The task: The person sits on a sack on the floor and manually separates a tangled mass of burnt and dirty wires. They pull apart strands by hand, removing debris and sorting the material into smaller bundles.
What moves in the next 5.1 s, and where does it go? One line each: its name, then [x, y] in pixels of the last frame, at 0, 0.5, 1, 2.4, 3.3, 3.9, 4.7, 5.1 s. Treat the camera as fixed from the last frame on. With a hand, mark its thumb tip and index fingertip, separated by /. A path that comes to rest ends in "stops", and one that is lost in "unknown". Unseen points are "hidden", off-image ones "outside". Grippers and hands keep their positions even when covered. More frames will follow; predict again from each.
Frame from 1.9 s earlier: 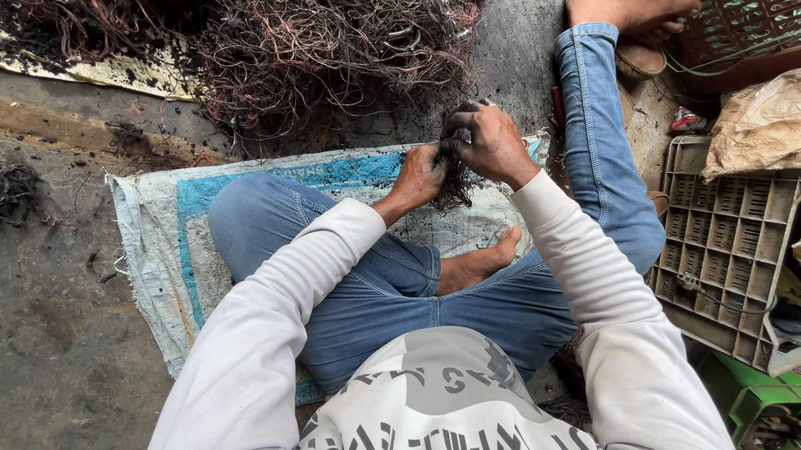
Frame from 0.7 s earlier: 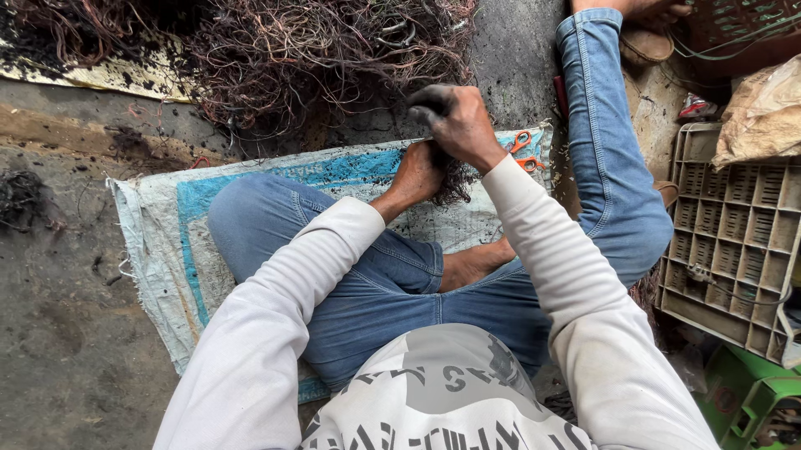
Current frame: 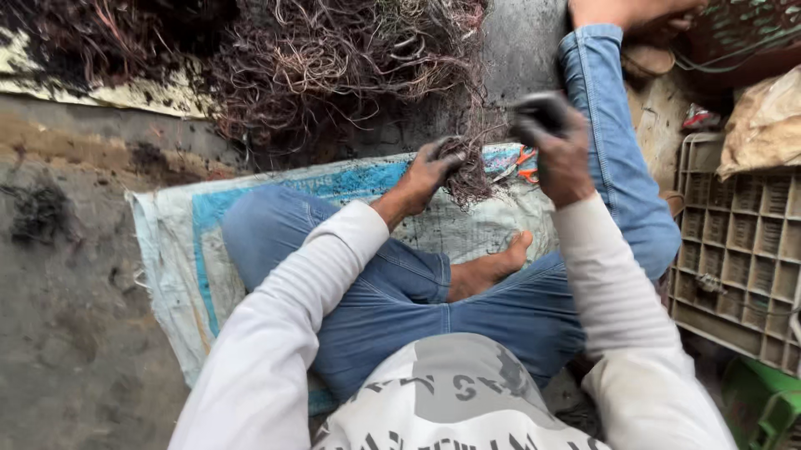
small tangled bundle of burnt copper wire: [467, 169] [459, 159] [455, 167] [447, 163] stops
right hand: [527, 108]/[527, 97] [480, 173]/[479, 160] [519, 168]/[511, 150] [521, 120]/[528, 120] [495, 132]/[500, 129] [522, 132]/[507, 127] [467, 182]/[462, 165] [495, 189]/[488, 171]

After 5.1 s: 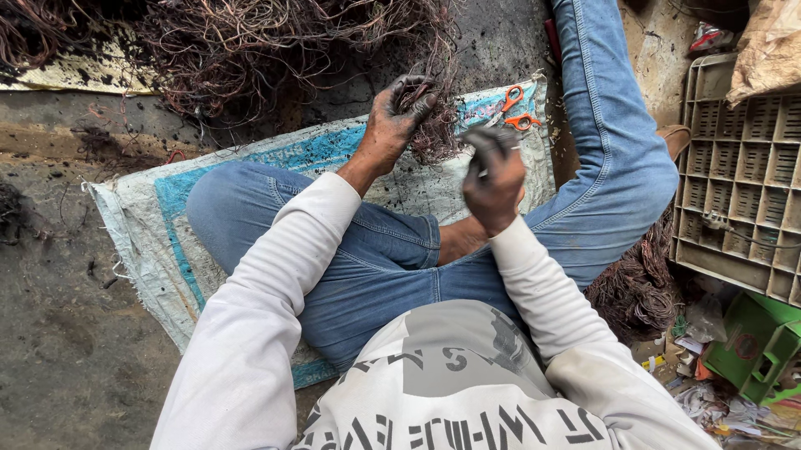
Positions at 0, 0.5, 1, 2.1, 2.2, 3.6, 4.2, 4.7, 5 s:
left hand: [437, 99]/[434, 87] [447, 116]/[440, 82] [448, 129]/[442, 96] [447, 134]/[442, 92] [449, 140]/[442, 93] [445, 139]/[442, 99] [446, 138]/[441, 99] [446, 132]/[439, 94] [446, 128]/[438, 91]
right hand: [478, 150]/[467, 130] [486, 100]/[480, 91] [526, 75]/[510, 84] [489, 109]/[484, 107] [492, 109]/[485, 107] [494, 103]/[498, 84] [491, 101]/[488, 86] [477, 111]/[474, 124] [464, 123]/[467, 133]

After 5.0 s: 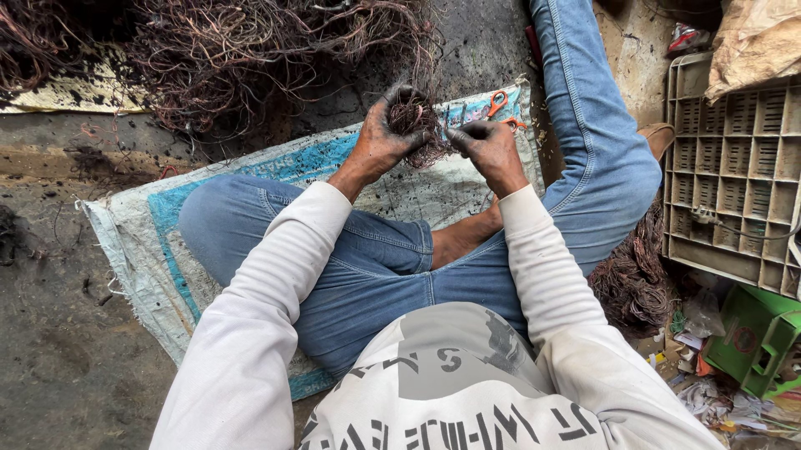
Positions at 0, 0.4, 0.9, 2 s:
right hand: [450, 131]/[454, 140] [468, 116]/[463, 118] [469, 105]/[480, 107] [460, 113]/[472, 90]

